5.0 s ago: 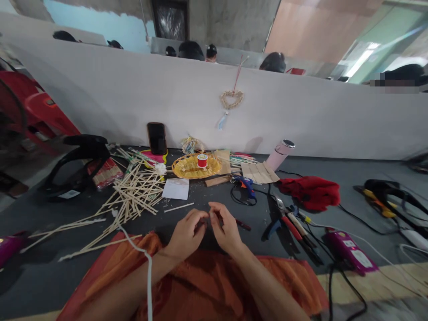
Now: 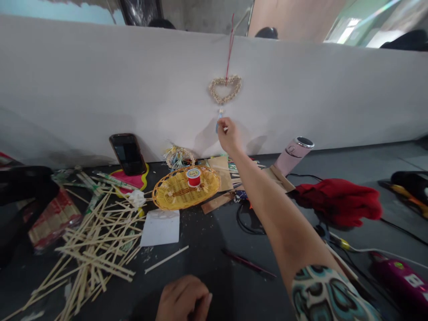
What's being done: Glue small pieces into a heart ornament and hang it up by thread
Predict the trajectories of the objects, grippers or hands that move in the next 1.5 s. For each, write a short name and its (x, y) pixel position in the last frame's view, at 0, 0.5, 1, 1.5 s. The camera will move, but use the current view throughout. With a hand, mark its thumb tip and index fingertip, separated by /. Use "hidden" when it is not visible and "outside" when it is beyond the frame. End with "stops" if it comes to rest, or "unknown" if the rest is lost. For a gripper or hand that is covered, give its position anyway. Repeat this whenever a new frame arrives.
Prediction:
left hand: (202, 289)/(205, 300) (204, 293)/(207, 302) (207, 301)/(210, 310) (210, 308)/(213, 312)
right hand: (221, 127)/(217, 124) (225, 153)/(222, 151) (245, 243)/(234, 236) (240, 281)/(227, 273)

